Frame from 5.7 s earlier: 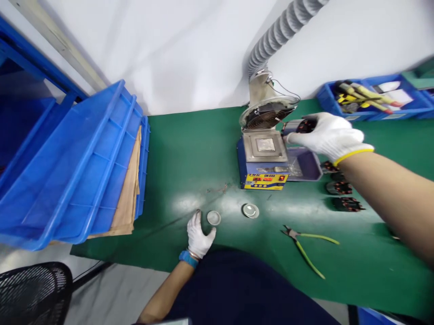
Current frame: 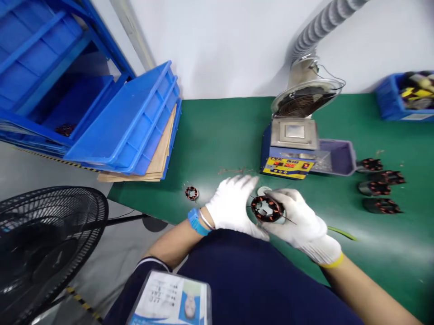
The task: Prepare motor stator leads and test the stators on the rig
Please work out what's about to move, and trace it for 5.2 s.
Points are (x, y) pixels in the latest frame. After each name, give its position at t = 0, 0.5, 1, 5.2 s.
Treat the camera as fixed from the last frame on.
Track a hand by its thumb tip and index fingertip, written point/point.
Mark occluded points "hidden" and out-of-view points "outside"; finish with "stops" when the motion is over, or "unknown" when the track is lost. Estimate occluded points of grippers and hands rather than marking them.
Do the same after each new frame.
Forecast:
copper-wound motor stator: (267, 209) (282, 207) (254, 210) (228, 202)
left hand: (265, 228)/(255, 191) (256, 222)/(251, 193) (269, 227)/(263, 209) unknown
right hand: (264, 217)/(265, 195) (262, 210)/(271, 196) (262, 207)/(254, 195) (249, 201)/(249, 206)

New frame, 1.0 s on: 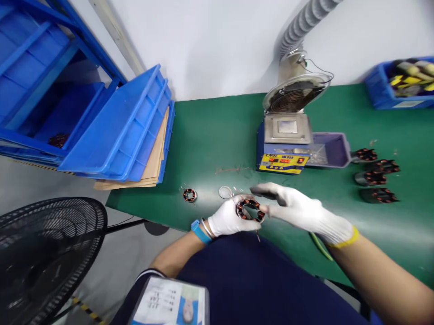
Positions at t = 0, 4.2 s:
copper-wound motor stator: (250, 210) (220, 206)
right hand: (258, 206)/(251, 194) (240, 204)/(241, 209)

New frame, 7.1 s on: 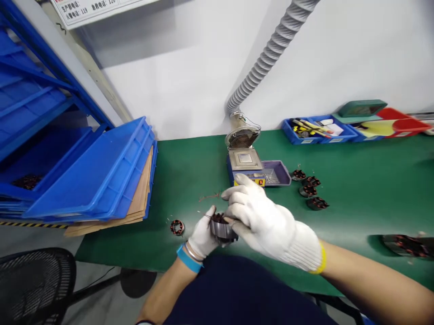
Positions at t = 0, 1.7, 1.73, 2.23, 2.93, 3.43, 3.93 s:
copper-wound motor stator: (223, 227) (237, 216) (237, 216) (238, 219) (246, 224) (250, 227) (258, 218)
left hand: (214, 204)/(222, 213) (247, 223)/(235, 202) (248, 224)/(235, 202) (230, 215)/(229, 199) (227, 216)/(224, 221) (231, 211)/(230, 214) (204, 230)/(204, 235)
right hand: (230, 216)/(227, 220) (234, 228)/(239, 198) (233, 228)/(237, 200) (231, 235)/(236, 206) (240, 233)/(245, 209) (243, 236)/(250, 211) (253, 224)/(258, 207)

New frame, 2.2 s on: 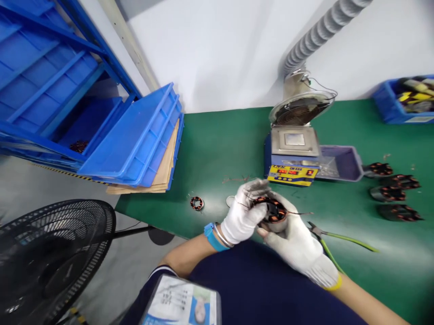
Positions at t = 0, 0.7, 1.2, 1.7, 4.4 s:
copper-wound motor stator: (271, 211) (279, 218) (284, 221) (294, 211) (283, 199)
left hand: (264, 207)/(263, 187) (257, 205)/(251, 209) (263, 201)/(260, 203) (224, 211)/(223, 215) (215, 219)/(218, 224)
right hand: (257, 224)/(270, 195) (268, 225)/(283, 201) (272, 229)/(290, 205) (284, 216)/(296, 199) (270, 203)/(286, 193)

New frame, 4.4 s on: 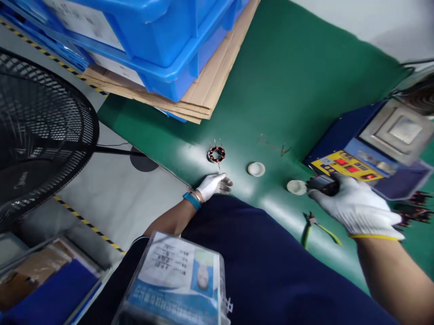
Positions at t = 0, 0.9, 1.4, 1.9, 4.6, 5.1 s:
copper-wound motor stator: (323, 185) (423, 158) outside outside (204, 164) (204, 164)
copper-wound motor stator: hidden (420, 287) (420, 287) (420, 287) (392, 257) (367, 215)
left hand: (225, 174)/(229, 181) (222, 170)/(226, 174) (220, 169)/(225, 173) (222, 167)/(226, 172) (208, 161)/(204, 158) (320, 177)/(331, 194)
right hand: (306, 183)/(327, 180) (376, 162)/(419, 159) (426, 131)/outside outside (356, 241)/(356, 246) (340, 217)/(352, 203)

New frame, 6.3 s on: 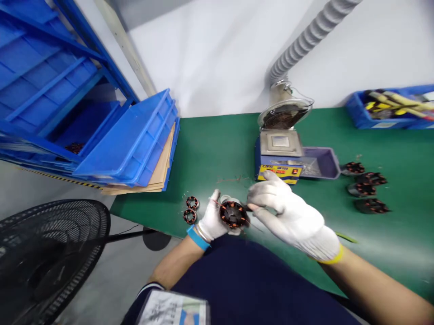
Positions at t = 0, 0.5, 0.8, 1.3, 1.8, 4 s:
right hand: (253, 204)/(251, 208) (241, 203)/(241, 212) (247, 207)/(245, 218) (252, 206)/(251, 212) (263, 202)/(259, 194) (254, 213)/(245, 216)

